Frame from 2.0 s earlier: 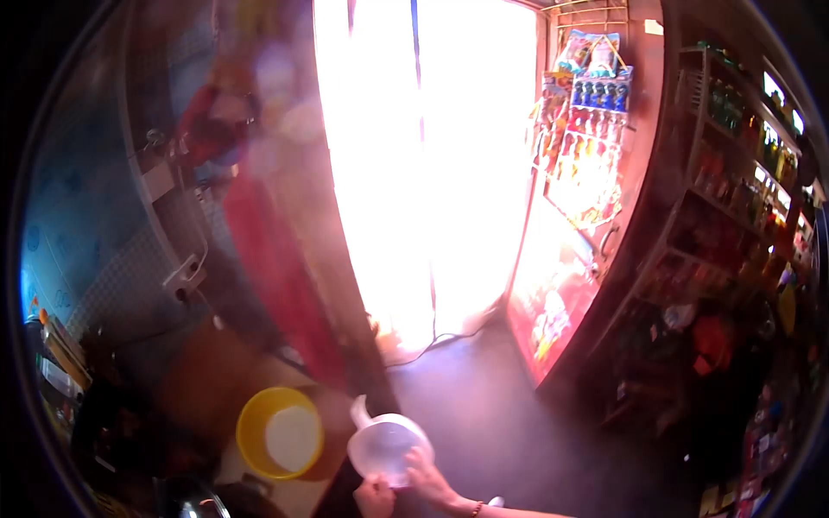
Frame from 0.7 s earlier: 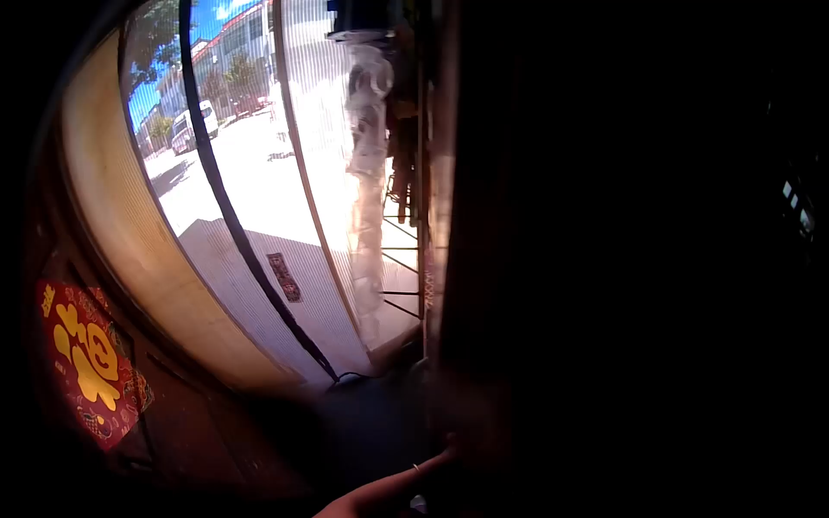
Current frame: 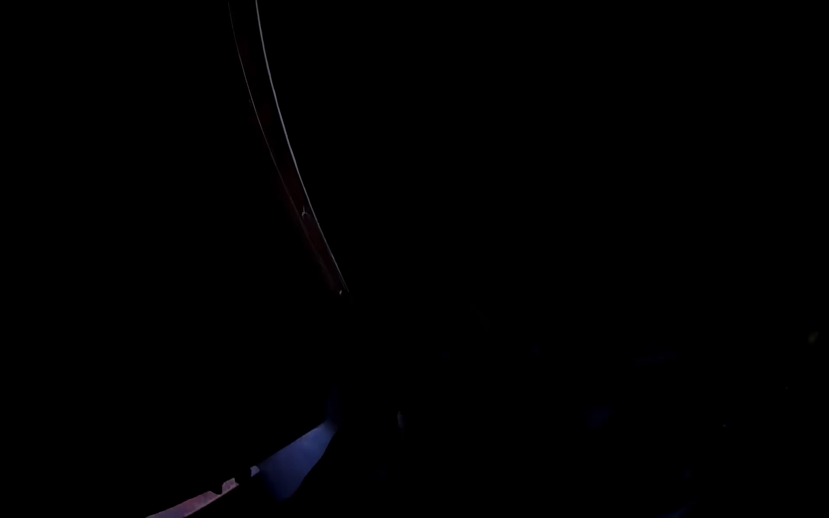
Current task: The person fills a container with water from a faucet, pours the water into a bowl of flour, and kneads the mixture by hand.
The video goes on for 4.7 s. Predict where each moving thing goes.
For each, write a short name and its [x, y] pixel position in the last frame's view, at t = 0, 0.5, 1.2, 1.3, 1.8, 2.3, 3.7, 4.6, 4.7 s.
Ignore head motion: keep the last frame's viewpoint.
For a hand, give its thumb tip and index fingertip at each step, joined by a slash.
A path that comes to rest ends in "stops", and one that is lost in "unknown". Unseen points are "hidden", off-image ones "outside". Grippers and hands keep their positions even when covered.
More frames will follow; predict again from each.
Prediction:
translucent plastic measuring jug: hidden [440, 325] [437, 327] [438, 326] [432, 331] [379, 410] hidden hidden hidden
wooden door with hanging snack rack: [152, 395] [203, 296] [203, 296] [203, 296] [203, 296] [203, 296] hidden hidden hidden
faucet handle: hidden hidden [464, 265] [465, 264] [442, 273] [395, 346] hidden hidden hidden
left hand: [433, 347]/[422, 344] [421, 329]/[408, 324] [423, 342]/[420, 350] [424, 342]/[420, 350] [418, 347]/[417, 350] [366, 435]/[367, 434] unknown
right hand: [464, 281]/[477, 261] [483, 278]/[489, 249] [478, 279]/[492, 272] [479, 277]/[492, 272] [442, 282]/[451, 299] outside outside outside outside

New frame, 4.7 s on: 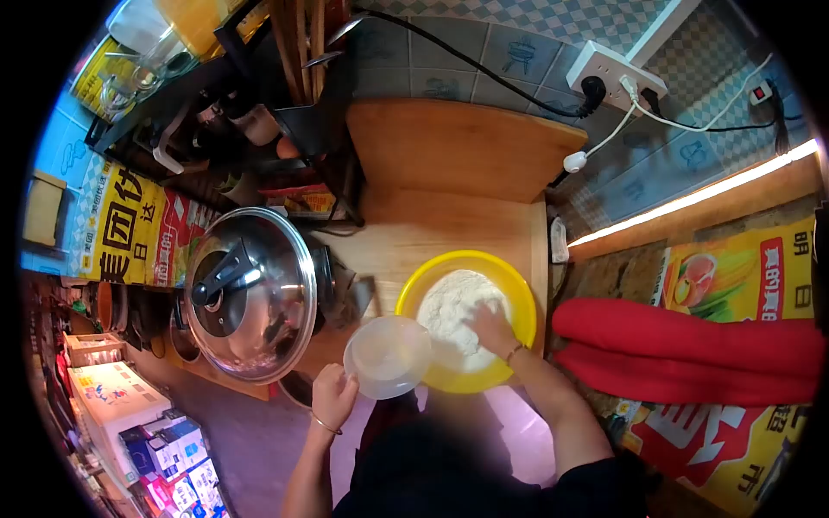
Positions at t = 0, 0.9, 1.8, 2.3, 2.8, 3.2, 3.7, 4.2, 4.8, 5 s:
translucent plastic measuring jug: [389, 356] [386, 349] [389, 347] [386, 349] [376, 348] [372, 341] [373, 344] [376, 343] [377, 344] [388, 342]
left hand: [352, 378]/[345, 380] [360, 366]/[347, 373] [360, 362]/[349, 366] [355, 364]/[344, 370] [347, 365]/[335, 372] [347, 357]/[335, 365] [346, 360]/[335, 367] [351, 358]/[339, 365] [349, 360]/[337, 366] [360, 356]/[347, 361]
right hand: [477, 337]/[463, 322] [440, 324]/[431, 306] [469, 342]/[451, 333] [467, 317]/[474, 292] [460, 330]/[449, 323] [455, 335]/[442, 322] [436, 313]/[431, 288] [434, 343]/[423, 331] [474, 349]/[464, 339] [444, 322]/[447, 295]

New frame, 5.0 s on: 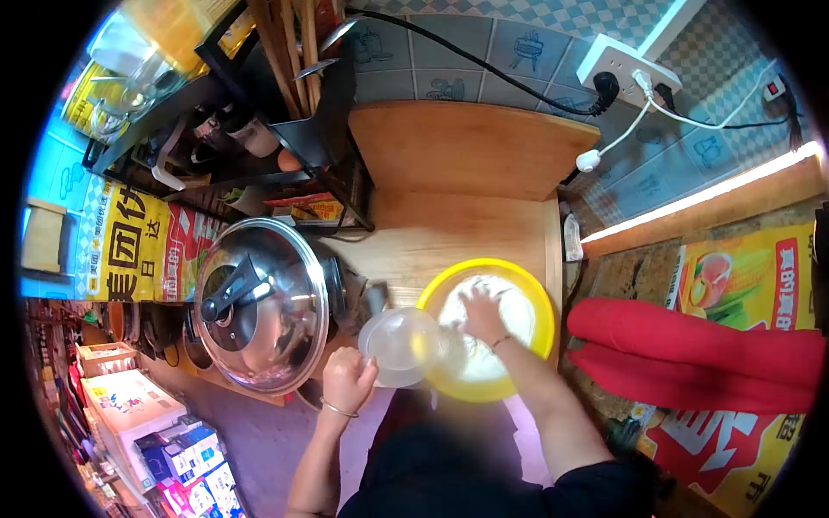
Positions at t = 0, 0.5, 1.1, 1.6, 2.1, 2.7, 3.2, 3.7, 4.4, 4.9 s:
white flour mixture: [487, 328] [491, 324] [490, 327] [490, 323] [489, 325] [478, 330] [482, 328] [470, 331] [487, 334] [476, 327]
left hand: [373, 362]/[360, 367] [383, 358]/[368, 366] [385, 358]/[370, 366] [381, 355]/[368, 362] [386, 357]/[372, 365] [384, 358]/[369, 365] [377, 350]/[363, 358] [372, 358]/[359, 363] [391, 354]/[376, 361] [380, 357]/[366, 365]
right hand: [457, 324]/[459, 297] [454, 356]/[445, 338] [476, 316]/[467, 295] [448, 342]/[438, 329] [480, 358]/[464, 350] [466, 322]/[464, 300] [445, 343]/[436, 326] [458, 374]/[444, 365] [466, 330]/[464, 310] [443, 356]/[432, 344]

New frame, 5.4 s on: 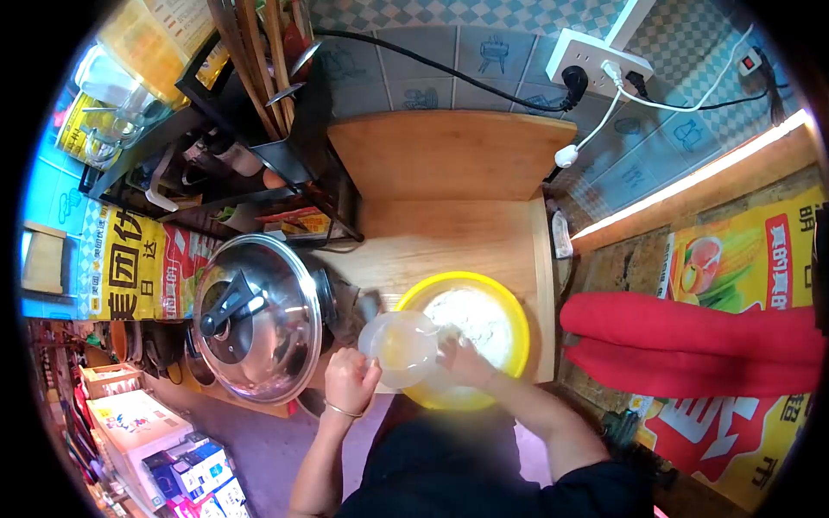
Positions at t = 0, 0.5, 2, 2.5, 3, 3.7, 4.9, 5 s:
translucent plastic measuring jug: [399, 348] [397, 340] [394, 336] [405, 341] stops
white flour mixture: [468, 333] [467, 335] [475, 329] [478, 335] [481, 332] [483, 333] [472, 334] [485, 335]
left hand: [375, 362]/[362, 369] [370, 354]/[358, 362] [367, 350]/[354, 357] [375, 356]/[363, 363] [385, 342]/[370, 349] [378, 349]/[366, 355] stops
right hand: [448, 356]/[435, 345] [468, 358]/[450, 348] [430, 342]/[429, 328] [452, 343]/[445, 326] [450, 367]/[438, 353] [479, 330]/[473, 309] [478, 369]/[465, 360] [490, 338]/[479, 321]

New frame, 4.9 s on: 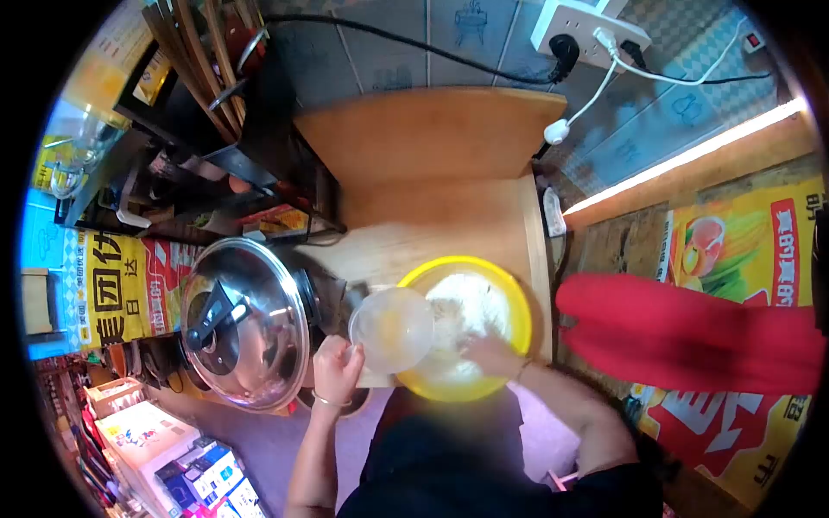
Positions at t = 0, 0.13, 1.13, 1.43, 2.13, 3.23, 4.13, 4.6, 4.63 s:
translucent plastic measuring jug: [392, 329] [398, 334] [407, 332] [402, 336] [424, 327] [380, 216] [377, 210] stops
left hand: [359, 348]/[348, 353] [364, 351]/[354, 356] [369, 346]/[358, 353] [365, 355]/[354, 359] [390, 339]/[377, 342] [369, 246]/[374, 249] [392, 317]/[383, 290] stops
right hand: [474, 357]/[460, 348] [484, 325]/[472, 308] [426, 332]/[429, 312] [493, 333]/[484, 314] [446, 354]/[441, 334] [447, 330]/[438, 325] [425, 323]/[418, 296] [434, 352]/[421, 332] [441, 363]/[422, 346]

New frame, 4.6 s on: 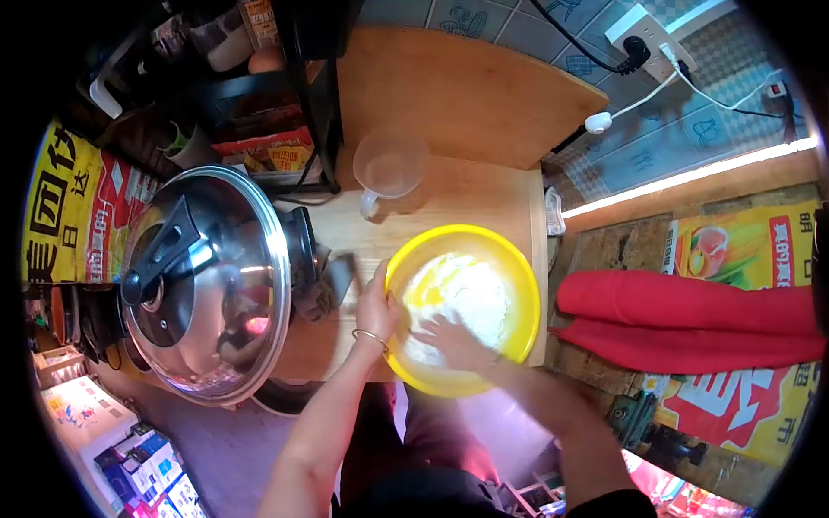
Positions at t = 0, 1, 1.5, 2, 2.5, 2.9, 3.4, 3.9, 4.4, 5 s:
yellow plastic bowl: [462, 310] [460, 314] [458, 304] [457, 300] [458, 303] [458, 314] [453, 299] [457, 308] [469, 294] [476, 303]
left hand: [388, 295]/[383, 260] [396, 285]/[386, 264] [390, 273]/[381, 249] [389, 274]/[378, 249] [389, 274]/[379, 250] [404, 267]/[404, 241] [389, 272]/[380, 252] [402, 270]/[389, 242] [401, 299]/[384, 294] [413, 288]/[403, 286]
right hand: [434, 357]/[413, 336] [444, 295]/[467, 266] [424, 295]/[429, 259] [411, 332]/[404, 305] [463, 314]/[445, 301] [419, 299]/[419, 298] [513, 328]/[511, 326] [506, 300]/[510, 301] [462, 368]/[462, 359] [425, 359]/[424, 341]

